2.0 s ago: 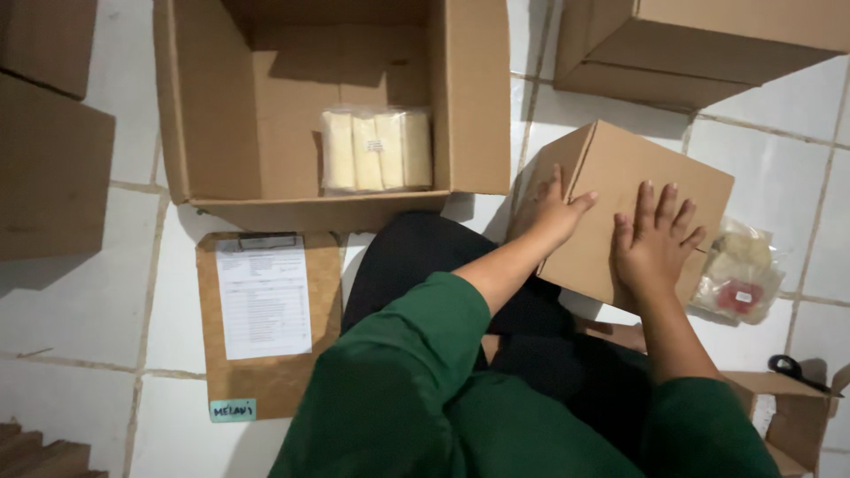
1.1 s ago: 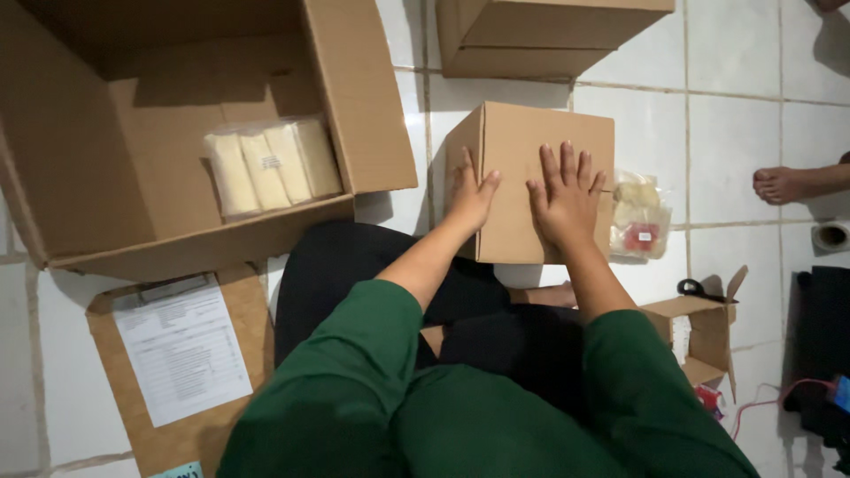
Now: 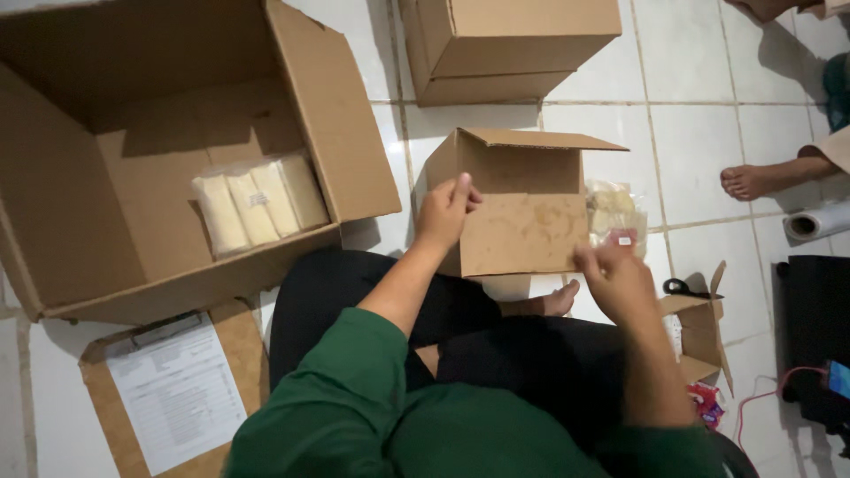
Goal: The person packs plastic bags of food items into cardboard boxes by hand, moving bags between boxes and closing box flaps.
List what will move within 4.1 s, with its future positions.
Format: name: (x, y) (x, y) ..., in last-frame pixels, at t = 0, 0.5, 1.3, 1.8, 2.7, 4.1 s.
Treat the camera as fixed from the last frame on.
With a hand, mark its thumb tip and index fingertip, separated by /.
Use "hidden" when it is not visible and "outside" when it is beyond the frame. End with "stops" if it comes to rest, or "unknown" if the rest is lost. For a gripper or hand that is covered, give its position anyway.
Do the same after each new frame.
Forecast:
small cardboard box: (511, 206) (528, 203) (518, 219) (519, 223) (521, 211) (521, 211)
clear pack of pale rolls: hidden hidden (488, 219) (495, 231) (336, 372) (390, 404)
clear bag of crackers with silver sachet: hidden hidden hidden hidden (479, 229) (343, 180)
left hand: (466, 178)/(471, 186) (469, 154)/(469, 116) (451, 201)/(446, 160) (452, 203)/(440, 160) (321, 363)/(300, 330) (266, 126)/(252, 104)
right hand: (571, 260)/(567, 252) (542, 271)/(522, 255) (588, 210)/(609, 193) (497, 221)/(507, 182) (453, 181)/(462, 177) (531, 121)/(520, 105)

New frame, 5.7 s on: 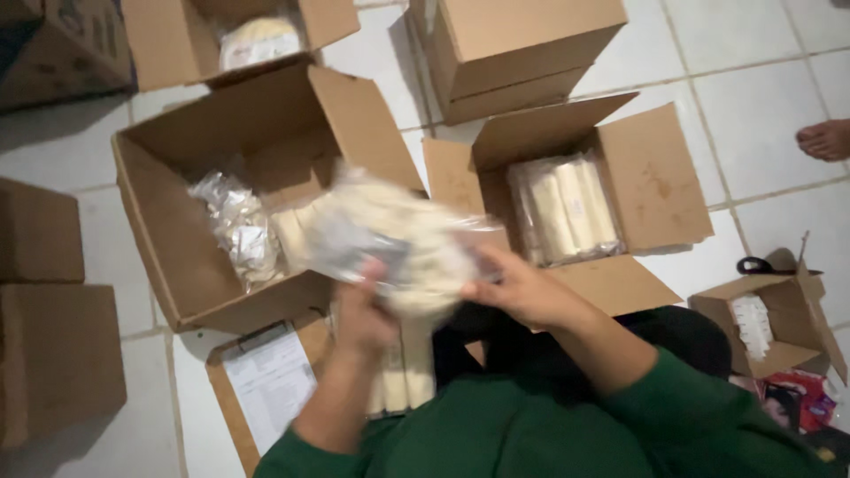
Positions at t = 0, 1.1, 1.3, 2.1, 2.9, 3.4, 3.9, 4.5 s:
clear pack of pale rolls: (401, 372) (457, 285) (566, 201) (490, 217) (492, 224) stops
clear pack of pale rolls: (566, 208) (566, 208) (566, 208) (566, 208) (553, 177) (618, 244) outside outside
clear bag of crackers with silver sachet: (396, 250) (222, 208) stops
left hand: (375, 274)/(371, 241) (426, 326)/(401, 281) (415, 295)/(394, 260) (395, 300)/(389, 280) (394, 296)/(389, 277) (516, 297)/(498, 241) (433, 400)/(416, 370) (375, 438)/(369, 431)
right hand: (492, 275)/(471, 248) (486, 280)/(482, 243) (559, 198)/(574, 168) (498, 246)/(512, 224) (546, 181)/(562, 161) (600, 259)/(600, 210) (523, 358)/(509, 341) (450, 406)/(444, 384)

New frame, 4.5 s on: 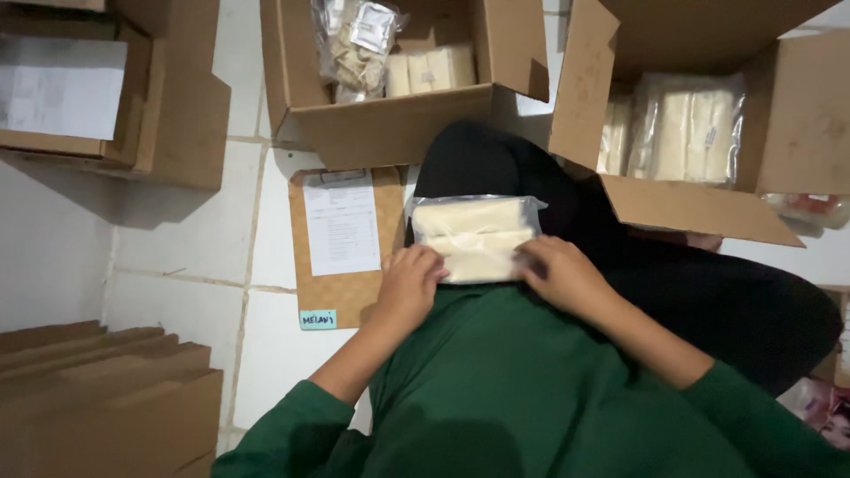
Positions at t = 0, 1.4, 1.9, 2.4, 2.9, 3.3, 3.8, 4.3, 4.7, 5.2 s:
clear pack of pale rolls: (474, 239) (461, 237) (480, 237) (483, 262) (478, 285) (483, 284) (471, 212) (498, 208) (528, 178) (690, 108)
left hand: (441, 273)/(438, 265) (413, 285)/(437, 219) (441, 216)/(447, 219) (437, 236)/(439, 244) (428, 275)/(443, 276) (441, 319)/(436, 272) (435, 225)/(391, 193) (485, 223)/(468, 158) (511, 183)/(507, 158) (504, 153)/(498, 118)
right hand: (519, 273)/(519, 253) (490, 245)/(492, 241) (541, 228)/(540, 198) (534, 234)/(527, 238) (534, 275)/(514, 261) (562, 290)/(531, 265) (517, 205)/(517, 186) (520, 193)/(524, 174) (561, 184)/(555, 140) (697, 111)/(709, 93)

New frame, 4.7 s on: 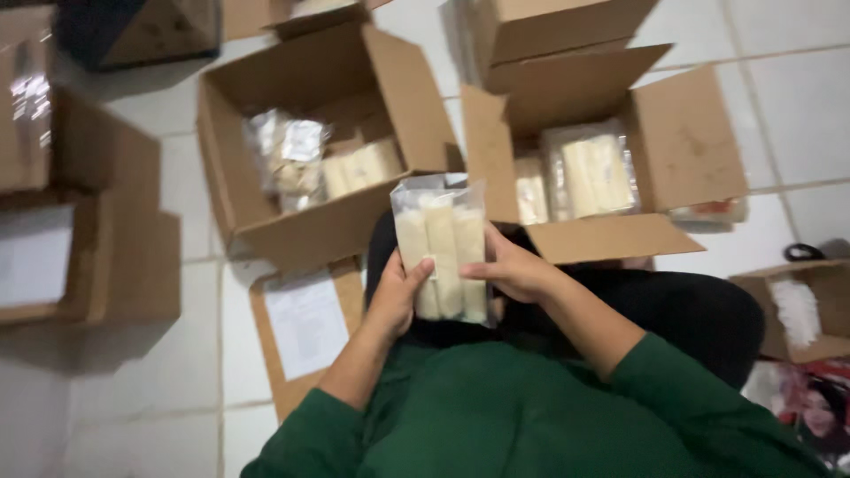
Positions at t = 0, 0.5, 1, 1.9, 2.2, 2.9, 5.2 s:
clear pack of pale rolls: (442, 255) (572, 139) (531, 176) (526, 182) (531, 173) stops
clear pack of pale rolls: (592, 173) (592, 173) (592, 173) (592, 173) (580, 180) (555, 178) (587, 176)
clear pack of pale rolls: (361, 167) (361, 167) (361, 167) (361, 167) (361, 167) (361, 167) (368, 201)
left hand: (431, 261)/(426, 238) (423, 233)/(409, 205) (413, 238)/(408, 218) (412, 238)/(409, 219) (411, 237)/(408, 219) (409, 238)/(407, 221) (375, 179)/(350, 169)
right hand: (469, 255)/(459, 216) (575, 161)/(581, 143) (528, 203)/(548, 197) (505, 207)/(504, 190) (567, 171)/(583, 156) (566, 174)/(556, 164) unknown

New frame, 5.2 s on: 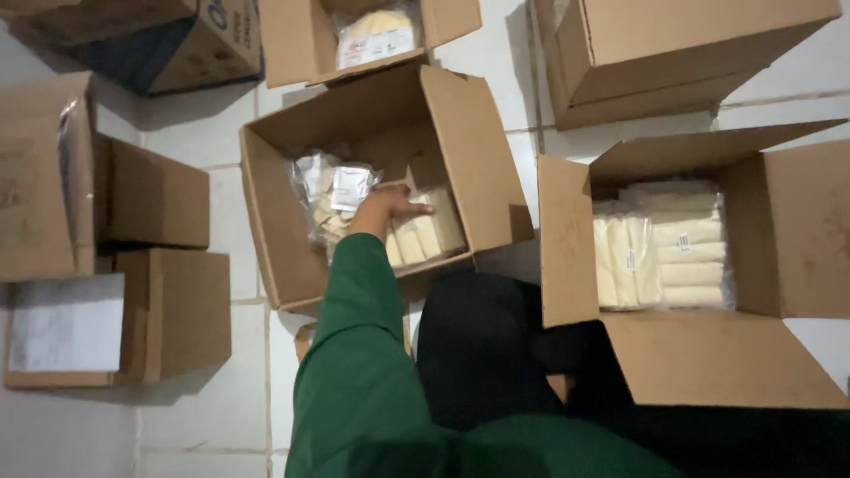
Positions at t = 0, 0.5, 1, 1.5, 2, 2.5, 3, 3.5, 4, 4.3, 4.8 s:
clear pack of pale rolls: (422, 232) (416, 234) (367, 207) (446, 347) (469, 371) (716, 238) (675, 226) (695, 243) stops
clear pack of pale rolls: hidden hidden hidden hidden hidden (467, 371) (460, 359) (522, 312) (527, 287) (529, 287) (764, 230)
left hand: (430, 210)/(403, 191) (416, 243)/(413, 212) (345, 220)/(339, 174) (419, 355)/(416, 329) (420, 369)/(427, 348) (440, 364)/(428, 342) (431, 363)/(421, 335) (495, 316)/(491, 278) (504, 282)/(511, 253) (504, 290)/(507, 265) (475, 305)/(462, 266)

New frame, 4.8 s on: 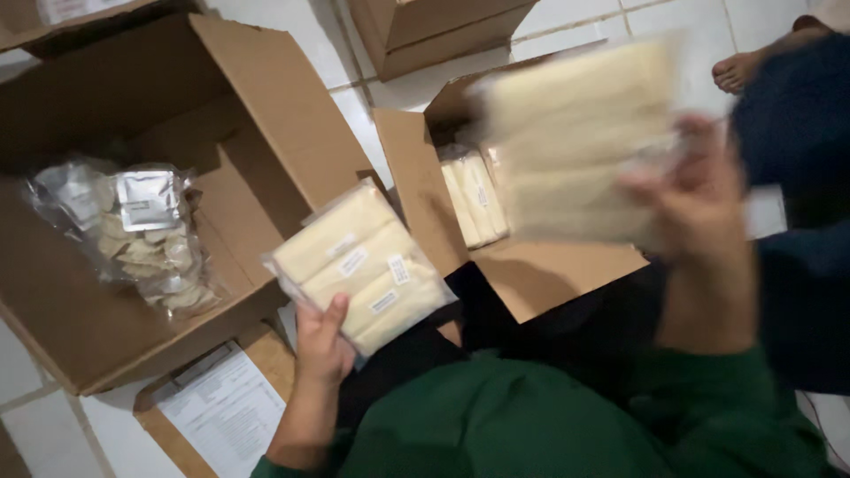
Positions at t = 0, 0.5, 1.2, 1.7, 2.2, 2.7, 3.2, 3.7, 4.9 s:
small cardboard box: (498, 186) (498, 186) (498, 186) (498, 186) (498, 186) (498, 186) (498, 186) (498, 186) (519, 193)
clear pack of pale rolls: (582, 146) (701, 119) (698, 127) (677, 127) (479, 192) (484, 202) stops
clear pack of pale rolls with several labels: (361, 270) (353, 266) (358, 259) (358, 262) (352, 265) (395, 266) (443, 269) (516, 185) (522, 193)
left hand: (344, 296)/(319, 257) (334, 292)/(308, 254) (344, 284)/(314, 245) (345, 287)/(318, 247) (337, 297)/(305, 255) (376, 295)/(347, 249) (431, 289)/(394, 247) (387, 440)/(322, 340) (304, 204)/(267, 183)
right hand: (643, 179)/(676, 112) (725, 144)/(773, 108) (723, 150)/(766, 117) (706, 151)/(743, 113) (496, 199)/(501, 161) (482, 222)/(490, 169) (496, 276)/(478, 235) (541, 183)/(541, 164) (592, 191)/(598, 177)

